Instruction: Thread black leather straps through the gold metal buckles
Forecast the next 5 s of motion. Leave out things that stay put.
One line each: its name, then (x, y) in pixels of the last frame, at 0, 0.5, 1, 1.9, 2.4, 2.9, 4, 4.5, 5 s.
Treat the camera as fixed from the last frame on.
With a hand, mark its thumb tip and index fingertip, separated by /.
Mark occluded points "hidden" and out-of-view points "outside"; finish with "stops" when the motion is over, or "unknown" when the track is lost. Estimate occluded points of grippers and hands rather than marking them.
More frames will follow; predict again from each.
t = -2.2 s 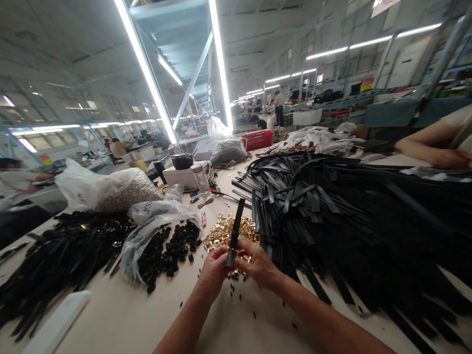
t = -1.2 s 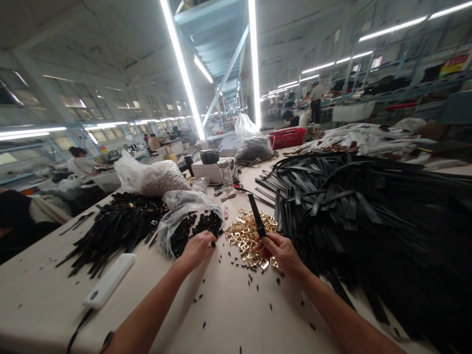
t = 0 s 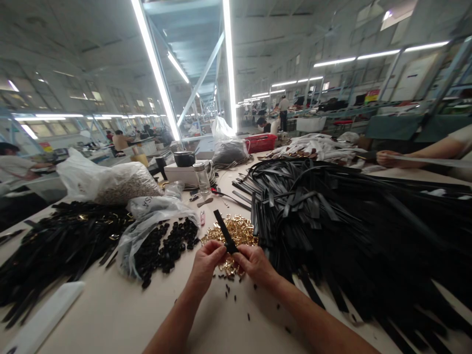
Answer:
black leather strap: (225, 232) (224, 240) (222, 240) (224, 237) (222, 236) (215, 247) (215, 238) (206, 238) (196, 238)
small black keeper loop: (229, 247) (230, 252) (229, 254) (234, 256) (233, 248) (227, 258) hidden hidden hidden
left hand: (225, 248)/(222, 249) (230, 255)/(227, 252) (227, 254)/(227, 251) (232, 257)/(231, 256) (229, 250)/(229, 251) (224, 248)/(229, 254) (226, 248)/(234, 241) unknown

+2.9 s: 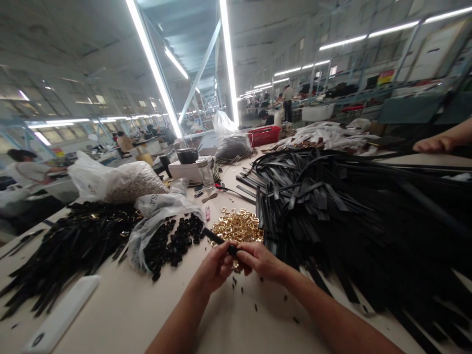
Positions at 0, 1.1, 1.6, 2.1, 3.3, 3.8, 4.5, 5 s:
black leather strap: (220, 241) (220, 232) (211, 232) (201, 232) hidden hidden hidden hidden
left hand: (229, 242)/(235, 247) (231, 241)/(239, 234) unknown

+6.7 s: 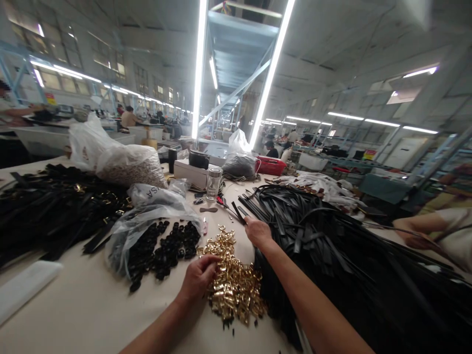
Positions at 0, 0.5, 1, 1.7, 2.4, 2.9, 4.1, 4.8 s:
black leather strap: (240, 213) (219, 231) (231, 253) (238, 284) (240, 289) (253, 273) (240, 287) (238, 285)
left hand: (217, 265)/(221, 262) (216, 262)/(218, 259) (212, 258)/(213, 251) (225, 272)/(222, 259) (235, 286)/(236, 280) (242, 311)/(237, 335) (201, 251)/(197, 256) (177, 249)/(177, 251)
right hand: (247, 225)/(244, 225) (232, 236)/(228, 236) (250, 261)/(243, 261) (238, 289)/(237, 279) (241, 290)/(240, 295) (255, 278)/(257, 286) (250, 293)/(250, 307) (242, 286)/(243, 291)

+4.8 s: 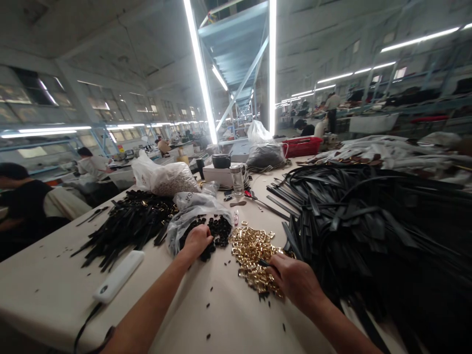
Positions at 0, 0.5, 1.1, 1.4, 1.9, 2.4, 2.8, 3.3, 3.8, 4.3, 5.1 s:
black leather strap: (268, 265) (271, 257) (273, 259) (273, 261) (274, 257) (270, 265) (272, 264) (271, 264) (261, 261) (269, 263) (271, 252)
small black keeper loop: hidden (256, 251) (263, 253) (263, 255) (256, 255) (258, 259) (262, 261) (267, 263) hidden hidden hidden
left hand: (212, 237)/(212, 239) (255, 247)/(256, 246) (262, 254)/(260, 251) (261, 260)/(265, 253) (259, 253)/(258, 251) (261, 257)/(261, 254) (262, 258)/(265, 256) (264, 260)/(264, 258) (269, 263)/(263, 266) (267, 260)/(261, 267) (247, 225)/(250, 226)
right hand: (272, 265)/(273, 270) (271, 258)/(271, 261) (271, 259)/(271, 263) (271, 261)/(272, 265) (271, 257)/(271, 261) (270, 264)/(271, 268) (270, 264)/(271, 267) (274, 254)/(270, 241) (269, 262)/(266, 255) (273, 264)/(276, 272) (276, 255)/(276, 260)

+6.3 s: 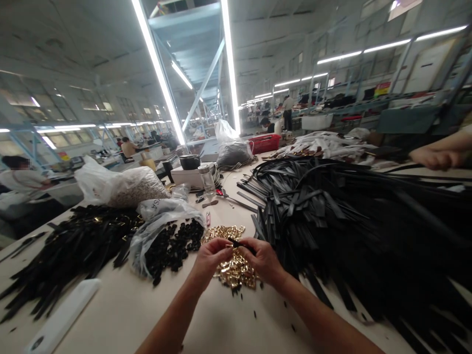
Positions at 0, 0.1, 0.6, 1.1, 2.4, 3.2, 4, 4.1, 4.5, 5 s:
black leather strap: (242, 246) (243, 251) (237, 252) (237, 257) (250, 265) (242, 255) (236, 256) stops
gold metal buckle: (231, 246) (233, 249) (226, 247) (229, 255) (229, 246) (235, 255) (234, 259) stops
left hand: (231, 249)/(230, 245) (231, 250)/(230, 245) (226, 248)/(225, 244) (227, 250)/(230, 250) (224, 247)/(222, 235) (233, 253)/(231, 251) stops
right hand: (240, 248)/(235, 245) (238, 252)/(233, 250) (236, 254)/(233, 255) (240, 259)/(237, 263) (238, 249)/(239, 255) (234, 255)/(240, 262) (241, 265)/(237, 269) (242, 267)/(238, 269) (238, 263)/(237, 270) (242, 262)/(236, 267)

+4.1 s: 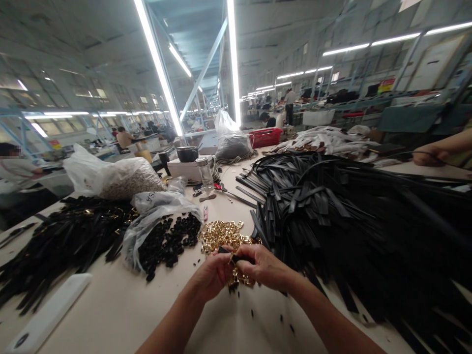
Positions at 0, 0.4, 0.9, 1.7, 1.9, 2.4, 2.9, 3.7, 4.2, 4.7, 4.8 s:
gold metal buckle: (232, 259) (232, 258) (235, 257) hidden hidden hidden hidden (234, 253) (239, 249) (237, 254) (237, 257)
left hand: (232, 255)/(231, 251) (232, 255)/(231, 250) (233, 254)/(232, 249) (234, 256)/(228, 255) (236, 256)/(230, 256) (235, 253)/(235, 250) (226, 244)/(223, 244) (232, 250)/(231, 248) (232, 251)/(235, 248) (233, 255)/(232, 251) (234, 258)/(232, 254)
right hand: (240, 266)/(236, 268) (236, 262)/(236, 269) (240, 260)/(234, 265) (234, 260)/(241, 270) (233, 257)/(244, 269) (236, 249)/(247, 264) (241, 255)/(238, 260) (238, 254)/(241, 262) (241, 250)/(250, 259) stops

